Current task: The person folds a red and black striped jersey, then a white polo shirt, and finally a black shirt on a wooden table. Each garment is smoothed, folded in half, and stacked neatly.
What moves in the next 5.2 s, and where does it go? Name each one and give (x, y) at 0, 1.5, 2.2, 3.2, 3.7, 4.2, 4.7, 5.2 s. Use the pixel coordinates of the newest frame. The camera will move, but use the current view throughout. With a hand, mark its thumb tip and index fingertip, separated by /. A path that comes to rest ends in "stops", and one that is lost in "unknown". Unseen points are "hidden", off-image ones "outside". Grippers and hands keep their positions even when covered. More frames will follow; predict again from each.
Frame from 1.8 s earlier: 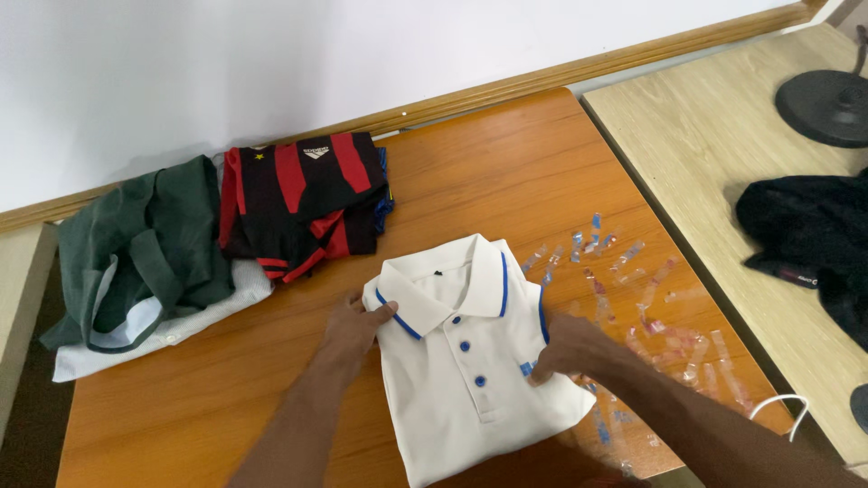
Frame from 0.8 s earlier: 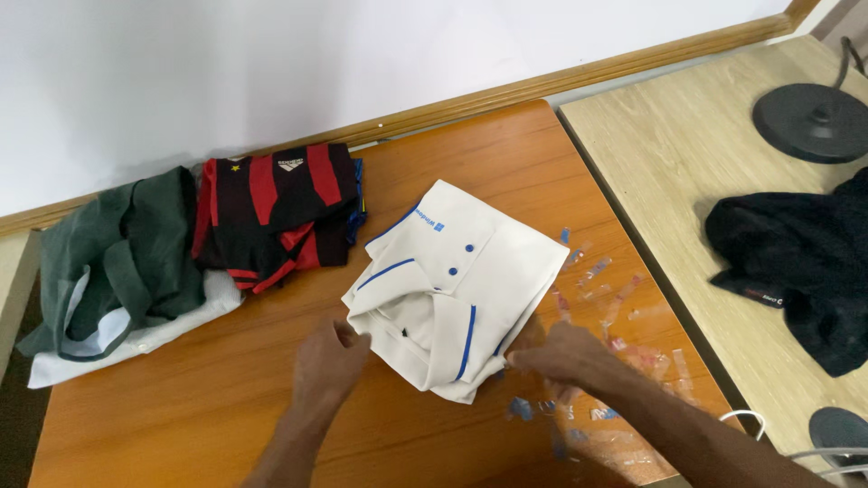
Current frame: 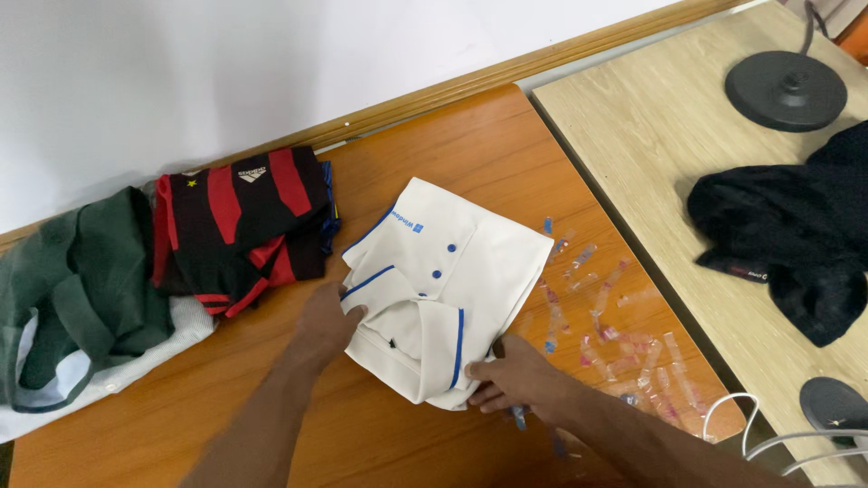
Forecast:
white polo shirt with blue trim: (445, 289) (424, 188) stops
black shirt: (797, 230) (797, 230) outside (596, 297) (452, 343) (349, 382) (326, 455) (398, 474)
left hand: (364, 310)/(343, 292) (413, 283)/(382, 264) (515, 367)/(466, 331) (599, 266)/(558, 234) (326, 285)/(350, 256) (70, 405)/(34, 389) (226, 418)/(196, 326) outside/(340, 436)
right hand: (466, 367)/(474, 356) (494, 257)/(511, 237) (761, 273)/(836, 228) (588, 271)/(563, 263) (493, 368)/(491, 310) (463, 259)/(451, 251) (355, 371)/(328, 197) (386, 348)/(348, 320)

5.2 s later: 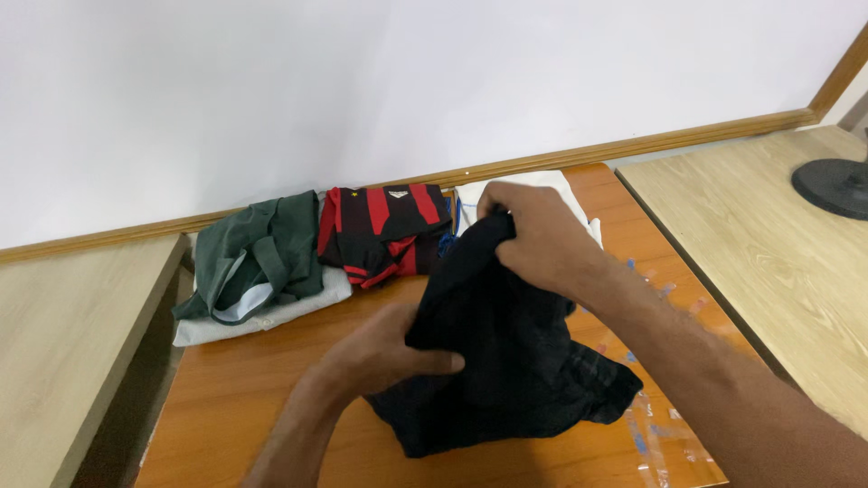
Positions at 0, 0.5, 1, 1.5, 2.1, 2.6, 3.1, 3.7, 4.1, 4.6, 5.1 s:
black shirt: (495, 350) (465, 392) (518, 314) (452, 345) (497, 339) (491, 375) (533, 350) (543, 346) (513, 321) (491, 312) (496, 321)
left hand: (454, 363)/(454, 325) (442, 302)/(420, 263) (462, 360)/(452, 346) (358, 246)/(356, 252) (428, 333)/(432, 320) (404, 239)/(412, 243) (391, 306)/(408, 304) (445, 270)/(441, 269) (395, 327)/(391, 334) (327, 279)/(304, 278) (349, 257)/(337, 262)
right hand: (504, 241)/(484, 221) (487, 324)/(466, 237) (510, 228)/(507, 213) (502, 282)/(520, 241) (492, 212)/(481, 205) (436, 319)/(409, 246) (449, 268)/(473, 249) (447, 311)/(418, 246) (467, 215)/(458, 216) (493, 175)/(477, 190) (491, 183)/(468, 198)

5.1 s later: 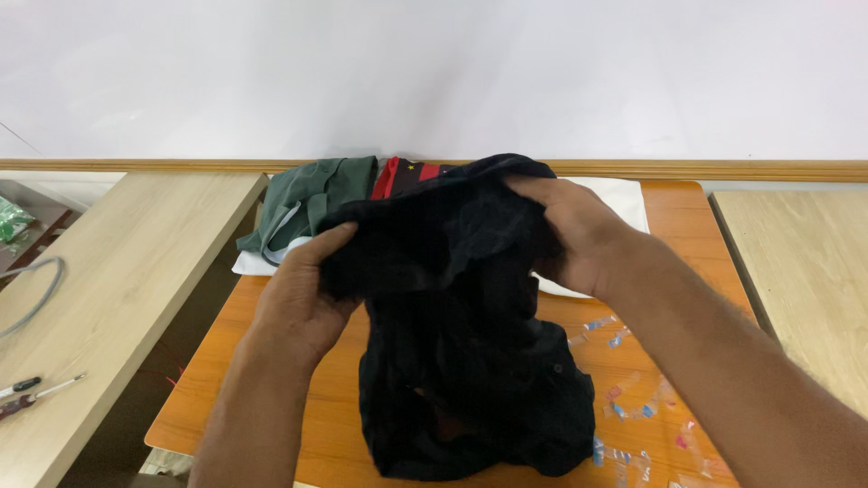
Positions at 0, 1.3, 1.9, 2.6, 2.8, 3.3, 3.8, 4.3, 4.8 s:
black shirt: (461, 325) (502, 376) (483, 382) (492, 380) (492, 377) (496, 374) (487, 358) (496, 368) (487, 371)
left hand: (350, 228)/(349, 229) (463, 271)/(465, 274) (446, 304)/(449, 314) (459, 304)/(453, 309) (461, 311)/(456, 308) (467, 290)/(465, 290) (450, 263)/(461, 254) (481, 289)/(465, 269) (448, 272)/(441, 269)
right hand: (511, 181)/(487, 192) (475, 287)/(477, 279) (454, 324)/(444, 300) (471, 309)/(472, 301) (472, 306)/(469, 303) (490, 285)/(492, 283) (506, 234)/(512, 219) (477, 278)/(473, 276) (476, 305)/(470, 291)

